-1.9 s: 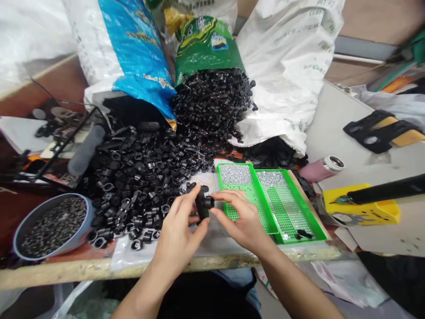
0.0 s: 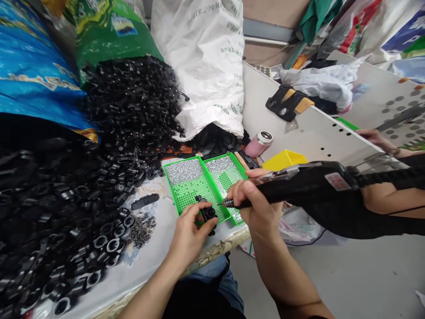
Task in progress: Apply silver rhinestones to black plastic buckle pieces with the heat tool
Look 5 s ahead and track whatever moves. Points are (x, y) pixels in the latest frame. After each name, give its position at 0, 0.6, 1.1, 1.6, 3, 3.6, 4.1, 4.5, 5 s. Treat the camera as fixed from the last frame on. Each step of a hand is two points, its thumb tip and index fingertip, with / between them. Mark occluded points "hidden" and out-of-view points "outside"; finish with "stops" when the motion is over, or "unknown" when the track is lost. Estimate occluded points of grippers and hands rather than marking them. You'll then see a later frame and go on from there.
black electric screwdriver: (296, 186) (257, 199) (255, 177) (244, 187) stops
black plastic buckle assembly: (207, 214) (205, 217) outside hidden hidden hidden hidden hidden hidden
black plastic buckle assembly: hidden hidden hidden hidden (95, 248) (89, 246) (85, 254) (98, 252) (109, 257)
left hand: (215, 218)/(212, 206) (214, 219)/(212, 210) outside outside/(88, 306) (82, 259)/(81, 229) (85, 255)/(83, 226) (86, 258)/(81, 234) (101, 257)/(99, 232) (119, 262)/(119, 236)
right hand: (242, 181)/(249, 175) (213, 198)/(221, 198) (252, 181)/(293, 174) (148, 175)/(146, 175) (113, 237)/(112, 236) (117, 246)/(102, 254) (155, 235)/(151, 236) (151, 234)/(146, 237) (124, 241)/(103, 244)

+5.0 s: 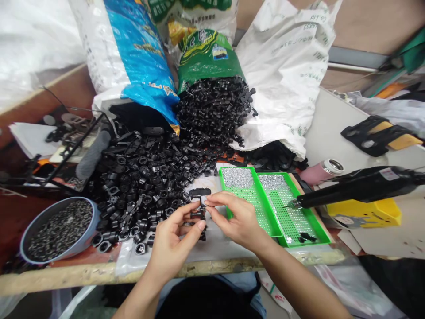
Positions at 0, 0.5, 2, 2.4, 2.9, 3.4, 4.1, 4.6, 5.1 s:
black plastic buckle assembly: (199, 214) (206, 220) (213, 204) (224, 201) (219, 204) (218, 211) (217, 208) (217, 214) (213, 199)
black plastic housing: hidden hidden (204, 203) (211, 221) (208, 224) (213, 213) (213, 205) hidden hidden
left hand: (203, 222)/(200, 203) (205, 219)/(204, 204) (212, 212)/(207, 192) (211, 209)/(215, 192) (208, 209)/(216, 195) (215, 205)/(213, 189) (222, 216)/(214, 192) (226, 213)/(212, 208) (221, 197)/(212, 192)
right hand: (210, 207)/(203, 203) (213, 212)/(209, 204) (218, 202)/(213, 202) (223, 199)/(226, 191) (219, 203)/(221, 194) (218, 208)/(220, 198) (215, 207)/(224, 202) (237, 162)/(235, 163) (247, 158)/(246, 161)

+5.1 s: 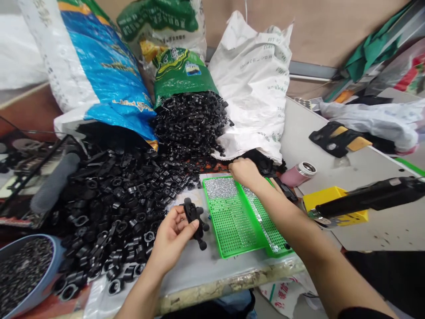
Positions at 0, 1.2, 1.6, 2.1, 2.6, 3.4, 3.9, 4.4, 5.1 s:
black electric screwdriver: (369, 198) (369, 198) (369, 198) (369, 198) (369, 198) (283, 204) (283, 208) (321, 221) (293, 222)
black plastic buckle assembly: (195, 222) (197, 219) (198, 227) (210, 253) (218, 268) (235, 245) (234, 240) stops
left hand: (201, 219)/(194, 212) (196, 218)/(194, 210) (198, 228)/(199, 217) (199, 255)/(206, 249) (215, 274)/(224, 242) (241, 254)/(238, 234) (241, 248)/(237, 229) (239, 249)/(236, 228) (239, 251)/(240, 236)
right hand: (230, 170)/(229, 173) (204, 228)/(209, 213) (206, 237)/(203, 227) (227, 233)/(207, 231) (235, 249)/(223, 244) (247, 201)/(253, 197) (248, 202)/(254, 201) (266, 212)/(272, 205) (243, 224)/(248, 219)

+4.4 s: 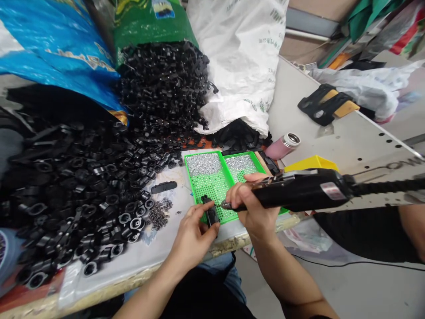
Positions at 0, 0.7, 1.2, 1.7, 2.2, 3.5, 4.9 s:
black electric screwdriver: (292, 192) (261, 197) (257, 183) (292, 195) (268, 205) (277, 192) (292, 187)
black plastic buckle assembly: (211, 214) (211, 214) (206, 201) (206, 201) (206, 203) (213, 222) (214, 227)
left hand: (216, 224)/(215, 204) (216, 226)/(217, 212) (209, 206)/(208, 192) (208, 205)/(209, 191) (210, 205)/(208, 191) (221, 220)/(216, 206) (214, 212)/(214, 211)
right hand: (239, 187)/(246, 179) (216, 201)/(222, 195) (226, 180)/(233, 179) (237, 191)/(245, 183) (218, 204)/(226, 203) (227, 190)/(234, 186) (241, 183)/(246, 176)

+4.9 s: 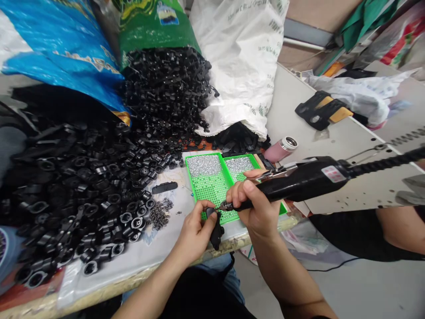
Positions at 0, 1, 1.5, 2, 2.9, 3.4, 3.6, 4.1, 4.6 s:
black electric screwdriver: (292, 183) (278, 193) (264, 197) (277, 191) (308, 176) stops
black plastic buckle assembly: (214, 227) (214, 224) (212, 226) (180, 212) (120, 231) (153, 206) (158, 207) (174, 204) (180, 205)
left hand: (215, 212)/(214, 211) (220, 218)/(216, 209) (219, 220)/(218, 214) (189, 220)/(177, 189) (110, 245)/(109, 199) (160, 217)/(144, 190) (164, 216)/(151, 189) (176, 212)/(171, 187) (183, 212)/(178, 187)
right hand: (242, 183)/(247, 176) (227, 192)/(233, 186) (220, 197)/(227, 201) unknown

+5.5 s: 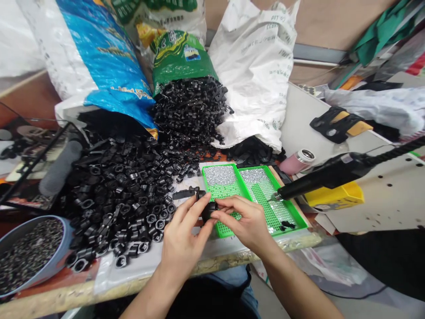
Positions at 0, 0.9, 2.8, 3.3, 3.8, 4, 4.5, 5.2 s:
black electric screwdriver: (325, 175) (305, 180) (354, 165) stops
black plastic buckle assembly: (207, 209) (246, 221) hidden hidden hidden hidden hidden hidden
black plastic buckle assembly: hidden hidden hidden hidden hidden hidden (171, 201) (172, 217)
left hand: (208, 218)/(210, 197) (253, 226)/(251, 218) unknown
right hand: (211, 213)/(211, 205) (274, 175)/(278, 176) (265, 183)/(274, 181) (195, 157)/(192, 156) (196, 151)/(194, 149) (198, 155)/(196, 155) (188, 198)/(177, 197) (192, 218)/(189, 219)

